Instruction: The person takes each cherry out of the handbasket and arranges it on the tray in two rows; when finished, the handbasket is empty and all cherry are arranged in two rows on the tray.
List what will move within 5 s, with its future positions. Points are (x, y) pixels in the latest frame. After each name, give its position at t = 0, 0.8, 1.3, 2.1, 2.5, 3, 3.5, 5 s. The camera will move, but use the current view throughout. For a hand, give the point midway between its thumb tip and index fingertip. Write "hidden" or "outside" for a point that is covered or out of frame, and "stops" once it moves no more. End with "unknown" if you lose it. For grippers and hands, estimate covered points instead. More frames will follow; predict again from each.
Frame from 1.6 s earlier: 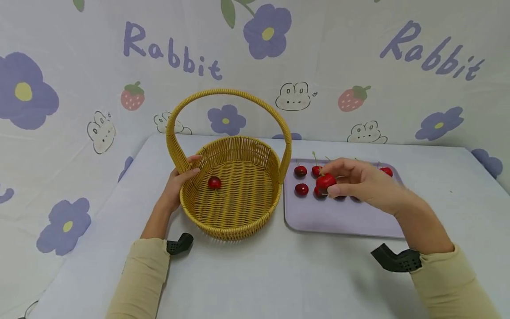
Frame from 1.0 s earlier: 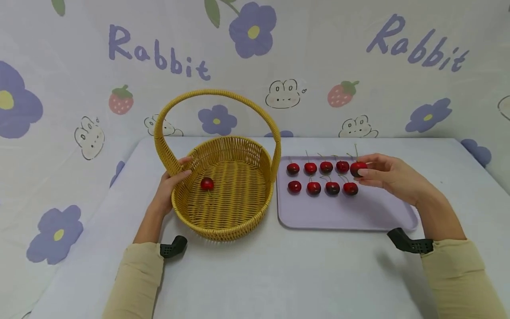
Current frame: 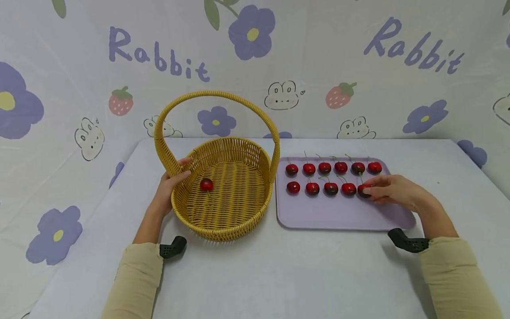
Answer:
right hand: (357, 187) (357, 186) (363, 179) (369, 152) (345, 159) (305, 175) (250, 173) (214, 168)

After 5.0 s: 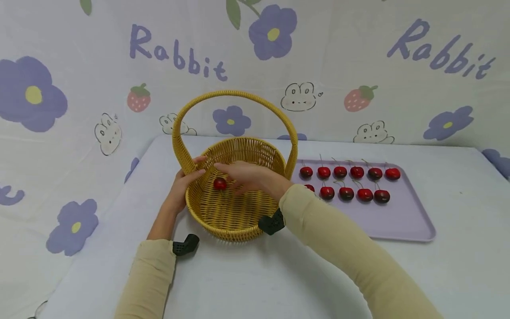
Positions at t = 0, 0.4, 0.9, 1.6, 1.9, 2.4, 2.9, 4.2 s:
red cherry: (220, 183) (214, 187) (204, 209) (212, 220) (219, 222) (225, 221) (234, 205) (301, 192)
right hand: (228, 167) (220, 174) (211, 190) (214, 212) (221, 214) (231, 215) (240, 199) (300, 187)

